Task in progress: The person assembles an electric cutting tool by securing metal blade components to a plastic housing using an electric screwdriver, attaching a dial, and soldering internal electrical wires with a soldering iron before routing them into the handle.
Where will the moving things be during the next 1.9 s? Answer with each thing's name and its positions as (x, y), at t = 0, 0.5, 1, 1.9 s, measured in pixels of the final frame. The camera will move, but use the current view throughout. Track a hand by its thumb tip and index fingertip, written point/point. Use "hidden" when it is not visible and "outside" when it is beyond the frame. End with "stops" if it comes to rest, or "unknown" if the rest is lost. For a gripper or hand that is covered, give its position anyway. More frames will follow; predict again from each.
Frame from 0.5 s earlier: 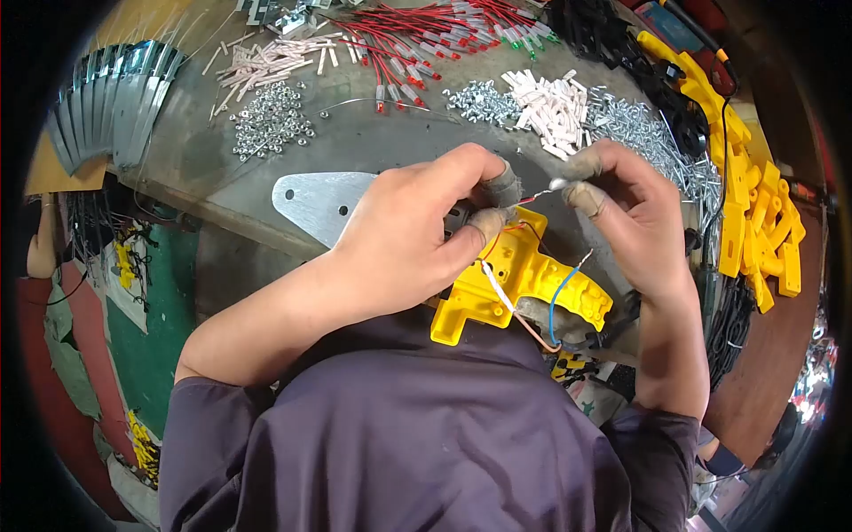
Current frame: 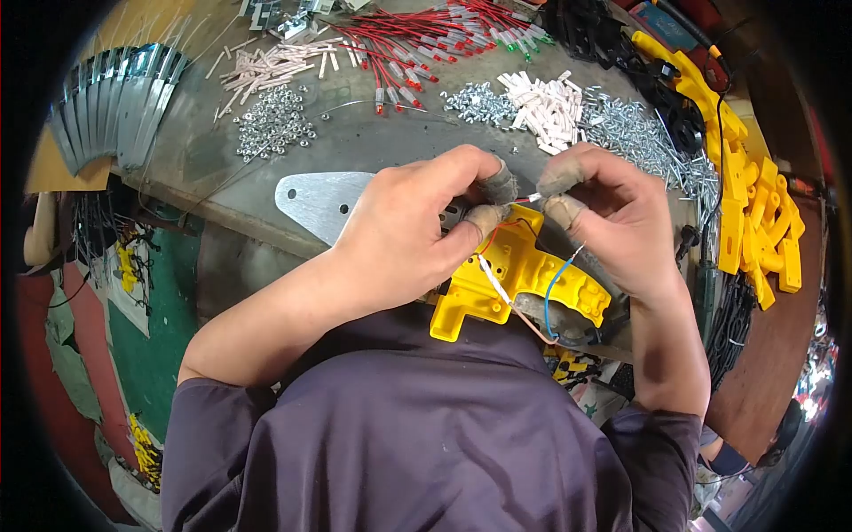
small white insulating sleeve: (534, 198) (524, 193) (515, 188) hidden
yellow tool housing with metal plate and wires: (499, 270) (501, 273) (564, 292) (536, 269)
left hand: (479, 212)/(489, 180) (481, 217)/(484, 154) (537, 285)/(564, 260) (536, 225)/(559, 212)
right hand: (557, 203)/(550, 182) (540, 210)/(526, 188) (598, 276)/(598, 254) (560, 169)/(565, 146)

